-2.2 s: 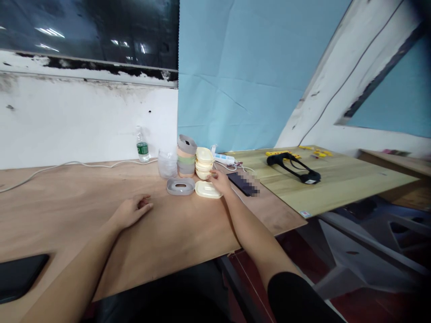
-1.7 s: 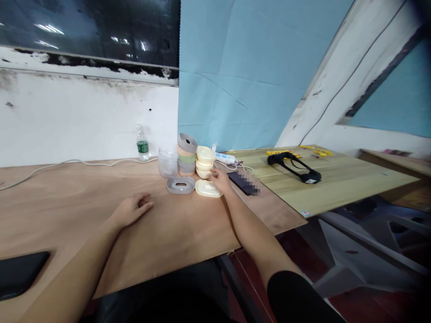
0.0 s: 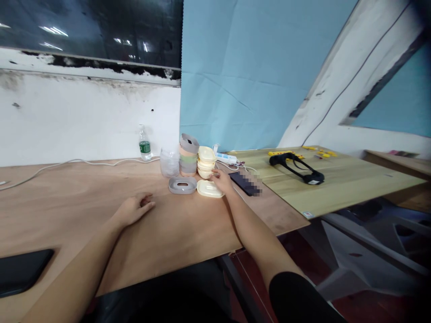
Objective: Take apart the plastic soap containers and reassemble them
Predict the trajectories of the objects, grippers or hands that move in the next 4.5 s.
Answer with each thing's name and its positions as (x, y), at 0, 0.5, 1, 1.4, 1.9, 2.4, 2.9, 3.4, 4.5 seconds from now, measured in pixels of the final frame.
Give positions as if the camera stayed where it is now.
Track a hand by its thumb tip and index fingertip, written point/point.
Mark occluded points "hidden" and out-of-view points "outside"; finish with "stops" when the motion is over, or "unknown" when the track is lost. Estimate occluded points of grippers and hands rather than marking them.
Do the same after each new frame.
gray slotted soap dish shell: (182, 186) (182, 186) (182, 186) (182, 186) (182, 185) (158, 197) (138, 181) stops
cream soap dish tray: (210, 188) (210, 188) (210, 188) (210, 188) (210, 188) (210, 188) (201, 187) (153, 202) (157, 208)
left hand: (154, 203)/(152, 196) (154, 203)/(152, 196) (154, 203)/(153, 196) (154, 203)/(153, 196) (154, 204)/(153, 196) (154, 205)/(151, 196) (139, 192)/(130, 183) (146, 195)/(148, 183) (151, 200)/(148, 193)
right hand: (210, 176)/(212, 171) (210, 176)/(212, 171) (213, 173)/(214, 170) (211, 171)/(210, 173) (193, 190)/(193, 178) (174, 206)/(167, 191) (195, 190)/(200, 185) (165, 203)/(165, 204) (170, 199)/(180, 205)

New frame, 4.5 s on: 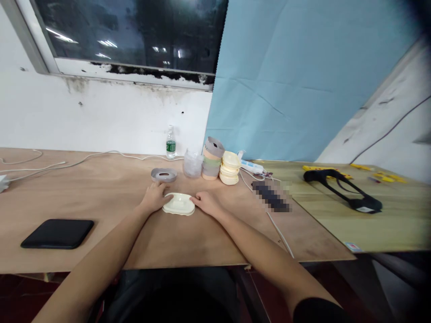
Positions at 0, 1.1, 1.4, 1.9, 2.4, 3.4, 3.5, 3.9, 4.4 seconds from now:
gray slotted soap dish shell: (164, 175) (173, 179) (178, 191) (179, 196) (178, 201) (180, 200) stops
clear plastic lid: (193, 160) (193, 160) (193, 160) (193, 160) (193, 160) (191, 161) (191, 161) (191, 153) (181, 188)
left hand: (173, 196)/(170, 189) (159, 184)/(160, 183) (162, 178)/(168, 189) (169, 188)/(175, 185) (167, 193)/(173, 191) (172, 194)/(173, 192) (172, 194)/(173, 192) (171, 189)/(167, 182) (167, 184)/(170, 179)
right hand: (191, 198)/(199, 205) (191, 198)/(198, 176) (187, 204)/(190, 181) (186, 210)/(190, 197) (182, 218)/(188, 204) (196, 159)/(196, 157) (195, 158)/(195, 159) (196, 166)/(201, 164) (195, 182)/(197, 192)

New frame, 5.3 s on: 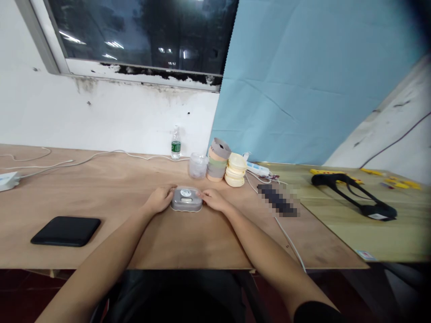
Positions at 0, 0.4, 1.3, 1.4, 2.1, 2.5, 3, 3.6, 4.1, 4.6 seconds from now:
gray slotted soap dish shell: (187, 201) (168, 196) (140, 170) (140, 170) (131, 171) stops
clear plastic lid: (187, 196) (168, 193) (140, 167) (140, 168) (132, 169) stops
gray slotted soap dish shell: (220, 147) (220, 147) (220, 147) (220, 147) (220, 147) (220, 147) (220, 147) (220, 147) (221, 146) (183, 180)
cream soap dish tray: (237, 161) (237, 161) (237, 161) (237, 161) (237, 161) (238, 160) (234, 156) (186, 192) (183, 196) (182, 199)
left hand: (174, 190)/(178, 187) (163, 179)/(163, 179) (159, 186)/(156, 174) (159, 185)/(153, 173) (144, 176)/(131, 172) (143, 176)/(134, 171) (162, 180)/(153, 163) (183, 204)/(182, 180) (182, 205)/(180, 182) (174, 185)/(170, 170)
right hand: (197, 192)/(204, 202) (185, 223)/(182, 207) (190, 206)/(191, 200) (190, 206)/(191, 200) (236, 172)/(238, 168) (241, 172)/(242, 165) (236, 175)/(235, 171) (211, 176)/(212, 169) (224, 152)/(222, 151) (202, 183)/(202, 184)

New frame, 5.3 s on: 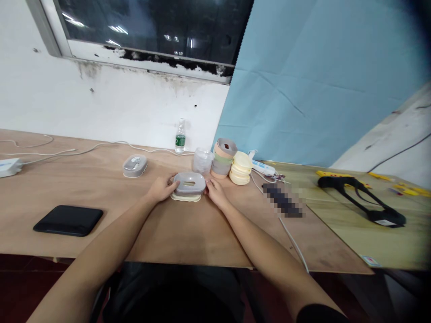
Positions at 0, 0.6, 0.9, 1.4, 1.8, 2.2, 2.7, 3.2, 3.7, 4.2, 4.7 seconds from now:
gray slotted soap dish shell: (189, 184) (184, 191) (184, 191) (186, 191) (185, 192) (185, 192) (185, 191) (186, 192) (182, 189) (168, 178) (153, 167)
clear plastic lid: (203, 156) (203, 156) (203, 156) (203, 154) (189, 177) (186, 181) (186, 187) (186, 188) (182, 186) (167, 174) (153, 164)
left hand: (178, 182)/(178, 175) (173, 186)/(176, 182) (173, 186)/(175, 183) (175, 186)/(176, 183) (178, 179)/(175, 166) (176, 177)/(171, 187) (176, 181)/(171, 192) (176, 180)/(171, 191) (175, 178)/(177, 170) (175, 184)/(178, 176) (159, 173)/(158, 168)

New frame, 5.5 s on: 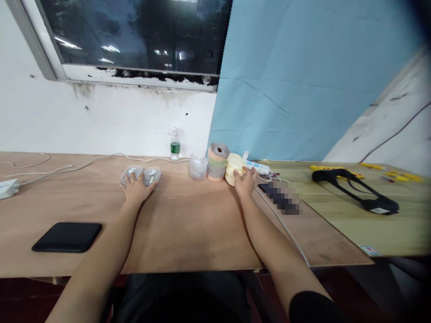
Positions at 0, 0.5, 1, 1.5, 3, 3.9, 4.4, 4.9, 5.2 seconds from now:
gray slotted soap dish shell: (219, 151) (219, 151) (219, 151) (219, 151) (186, 185) (186, 198) stops
cream soap dish tray: (235, 162) (236, 163) (217, 163) (187, 198) (186, 204) hidden hidden hidden hidden
clear plastic lid: (198, 164) (198, 164) (198, 164) (198, 164) (198, 164) (196, 166) (193, 166) (188, 194) (188, 192)
left hand: (157, 182)/(143, 173) (159, 181)/(145, 174) (165, 181)/(152, 167) (181, 196)/(179, 186) (179, 189)/(172, 174) (179, 194)/(176, 190) (177, 190)/(172, 183) (177, 188)/(174, 177) (182, 196)/(179, 184)
right hand: (236, 171)/(242, 168) (238, 171)/(240, 170) (222, 182)/(229, 176) (198, 187)/(205, 195) (200, 183)/(202, 191) (201, 168)/(201, 162) (198, 179)/(203, 176) (200, 184)/(199, 191) (202, 183)/(201, 183)

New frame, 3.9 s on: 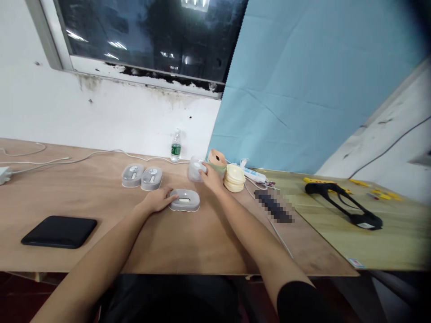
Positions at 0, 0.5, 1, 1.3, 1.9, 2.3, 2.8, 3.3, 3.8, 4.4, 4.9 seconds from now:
gray slotted soap dish shell: (184, 200) (185, 201) (185, 201) (186, 200) (186, 203) (185, 202) (183, 202) (173, 181) (131, 169) stops
clear plastic lid: (197, 169) (194, 168) (187, 197) (187, 194) (187, 196) (185, 196) (184, 197) (174, 177) (130, 165) stops
left hand: (177, 196)/(174, 191) (176, 191)/(171, 184) (177, 189)/(174, 178) (181, 198)/(178, 185) (181, 206)/(176, 186) (179, 209)/(175, 187) (177, 216)/(177, 187) (171, 193)/(165, 170) (138, 174)/(116, 163) (137, 175)/(114, 165) (136, 171)/(111, 165)
right hand: (201, 171)/(202, 166) (198, 182)/(203, 179) (200, 187)/(198, 194) (201, 186)/(200, 187) (196, 193)/(196, 194) (193, 198)/(193, 192) (193, 214)/(192, 186) (193, 202)/(200, 178) (203, 190)/(203, 180) (246, 179)/(248, 175) (235, 180)/(238, 175)

